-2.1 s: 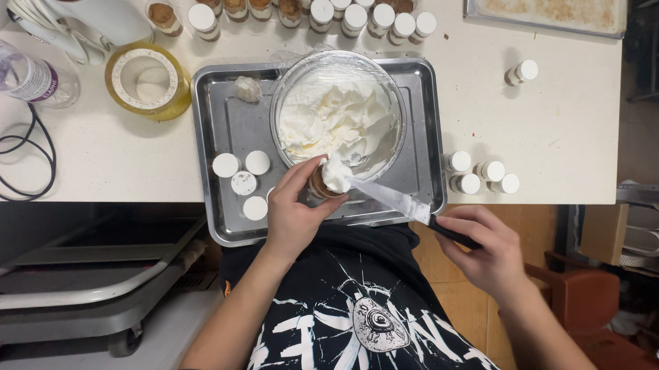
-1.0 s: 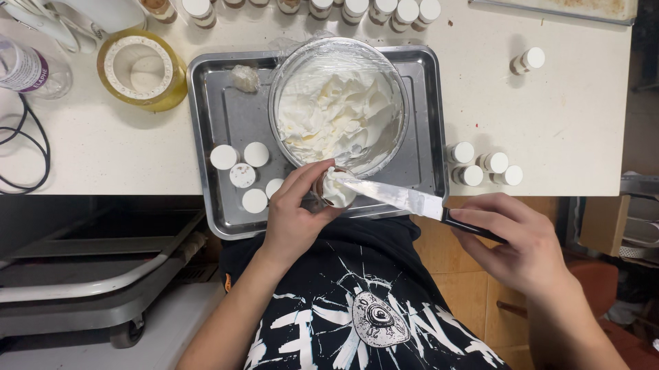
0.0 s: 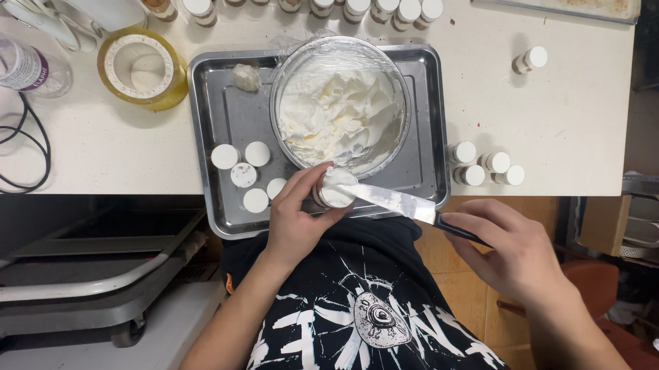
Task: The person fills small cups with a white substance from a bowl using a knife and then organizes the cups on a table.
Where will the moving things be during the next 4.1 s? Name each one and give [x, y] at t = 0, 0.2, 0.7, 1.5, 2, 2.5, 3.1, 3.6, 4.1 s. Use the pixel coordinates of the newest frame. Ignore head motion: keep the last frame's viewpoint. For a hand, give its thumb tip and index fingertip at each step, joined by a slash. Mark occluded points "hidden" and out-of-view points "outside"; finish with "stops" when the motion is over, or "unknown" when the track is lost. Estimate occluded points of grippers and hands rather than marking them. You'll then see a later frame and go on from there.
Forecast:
black-handled knife: [422, 211] [420, 211] [414, 215] [397, 218] [393, 214] [402, 188] [359, 156] [379, 210] [393, 214]
small clear cup of layered dessert: [334, 189] [328, 189] [324, 186] [312, 203] [307, 195] [263, 187] [270, 195] [312, 195] [308, 196]
left hand: [347, 207]/[330, 163] [345, 207]/[323, 158] [338, 205]/[314, 153] [311, 225]/[306, 179] [289, 211]/[306, 175] [234, 181]/[280, 179] [236, 178]/[280, 192] [292, 166]/[331, 198] [286, 165]/[317, 199]
right hand: [451, 236]/[449, 217] [453, 240]/[453, 217] [456, 245]/[442, 221] [436, 239]/[417, 226] [427, 245]/[415, 221] [427, 216]/[422, 193] [385, 165]/[372, 158] [403, 241]/[406, 224] [424, 246]/[423, 228]

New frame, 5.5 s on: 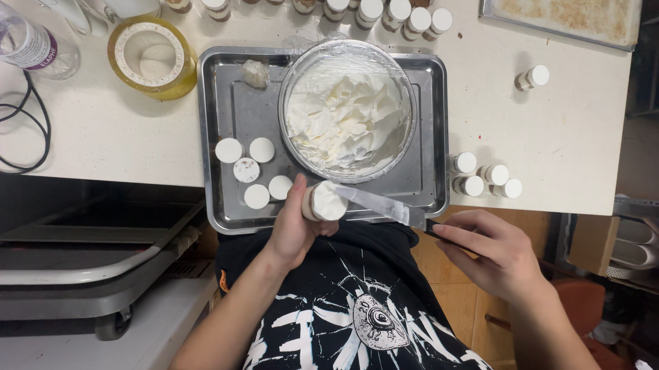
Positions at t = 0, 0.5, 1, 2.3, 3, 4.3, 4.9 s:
black-handled knife: [406, 215] [400, 213] [408, 214] [395, 209] [397, 225] [379, 236] [427, 228]
small clear cup of layered dessert: [324, 201] [323, 196] [321, 195] [323, 179] [319, 180] [319, 183] [314, 186]
left hand: [300, 176]/[337, 202] [286, 178]/[337, 195] [285, 182]/[330, 188] [295, 161]/[334, 179] [286, 156]/[331, 175] [299, 163]/[328, 172] [292, 160]/[319, 177]
right hand: [441, 243]/[436, 226] [434, 241]/[431, 225] [443, 244]/[440, 225] [413, 245]/[420, 226] [410, 257]/[418, 241] [409, 264]/[398, 241] [436, 264]/[436, 247]

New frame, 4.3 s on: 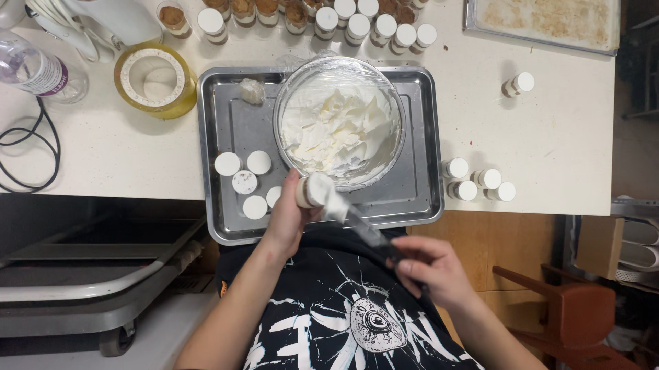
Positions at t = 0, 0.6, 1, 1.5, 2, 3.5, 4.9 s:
black-handled knife: [375, 239] [423, 231] [384, 219] [416, 189] [401, 211] [394, 182] [412, 216]
small clear cup of layered dessert: [315, 191] [309, 193] [329, 216] [296, 192] [305, 196] [304, 201] [312, 205]
left hand: [294, 173]/[323, 180] [287, 170]/[314, 185] [325, 184]/[339, 219] [273, 175]/[303, 193] [282, 177]/[311, 195] [283, 176]/[315, 198] [301, 177]/[324, 211]
right hand: [405, 266]/[394, 244] [434, 266]/[433, 249] [413, 254]/[412, 233] [440, 210]/[435, 190] [433, 236]/[417, 220] [422, 179]/[414, 182] [431, 241]/[434, 223]

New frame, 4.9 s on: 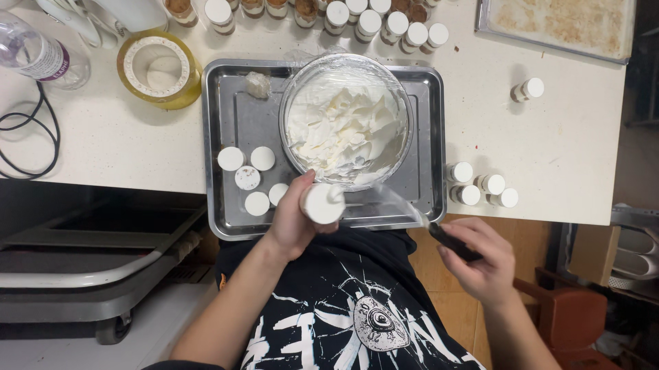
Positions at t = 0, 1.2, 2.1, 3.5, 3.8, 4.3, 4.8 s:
black-handled knife: [422, 220] [373, 248] [431, 226] [377, 232] [378, 241] [379, 230] [373, 245]
small clear cup of layered dessert: [322, 203] [329, 194] [335, 195] [326, 208] [324, 213] [329, 207] [328, 203]
left hand: [312, 175]/[334, 211] [301, 173]/[332, 180] [310, 173]/[339, 186] [307, 176]/[334, 196] [316, 181]/[337, 212] [315, 177]/[334, 211] [311, 176]/[335, 204]
right hand: [439, 247]/[444, 229] [398, 286]/[390, 264] [442, 266]/[444, 243] [406, 265]/[394, 243] [416, 274]/[404, 248] [397, 267]/[396, 243] [401, 278]/[392, 253]

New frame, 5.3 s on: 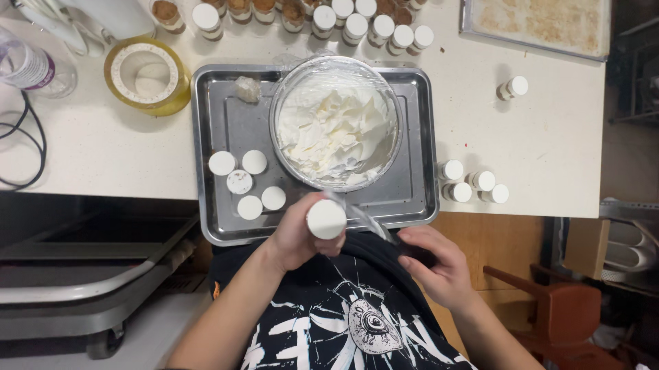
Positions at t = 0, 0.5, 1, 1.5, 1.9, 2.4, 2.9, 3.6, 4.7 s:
black-handled knife: [381, 230] [374, 234] [388, 227] [367, 234] [375, 236] [411, 231] [384, 228] [371, 249] [406, 236]
small clear cup of layered dessert: [326, 220] [320, 234] [316, 204] [318, 203] [310, 199] [308, 195] [337, 219] [333, 226] [321, 203]
left hand: [320, 189]/[331, 224] [335, 206]/[326, 249] [291, 175]/[320, 186] [299, 175]/[321, 199] [292, 172]/[319, 196] [289, 170]/[315, 191] [335, 187]/[339, 223] [335, 199]/[339, 229] [304, 173]/[327, 199]
right hand: [405, 259]/[404, 236] [401, 246]/[399, 233] [404, 260]/[402, 235] [388, 267]/[385, 244] [397, 269]/[390, 247] [425, 261]/[423, 245] [412, 264]/[404, 241] [418, 261]/[409, 246] [425, 266]/[425, 246]

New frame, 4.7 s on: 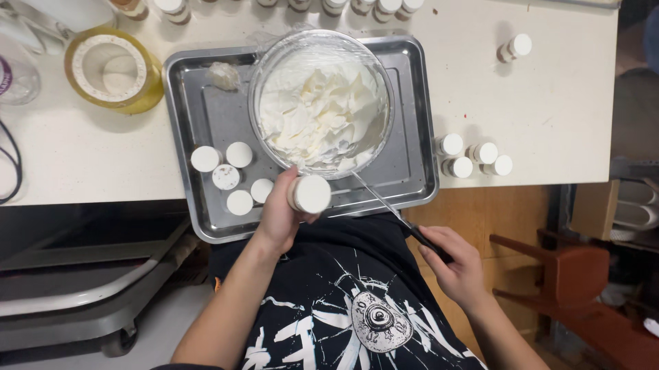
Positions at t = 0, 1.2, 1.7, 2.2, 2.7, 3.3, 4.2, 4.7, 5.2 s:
black-handled knife: [402, 219] [346, 204] [362, 211] [398, 201] [457, 184] [473, 168] [468, 142] [396, 135] [399, 164]
small clear cup of layered dessert: [309, 194] [303, 179] [298, 181] [296, 158] [388, 189] [414, 185] [410, 153] stops
left hand: [288, 164]/[315, 189] [270, 176]/[298, 166] [264, 175]/[294, 167] [275, 167]/[288, 150] [384, 205]/[383, 173] [391, 207]/[386, 178] [375, 204]/[378, 193] [277, 84]/[281, 87] outside
right hand: [423, 248]/[422, 228] [376, 247]/[368, 220] [394, 246]/[379, 223] [412, 229]/[409, 214] [405, 227]/[423, 205] [414, 195]/[439, 178] [440, 152]/[437, 167] [375, 163]/[379, 178] [379, 182]/[380, 196]

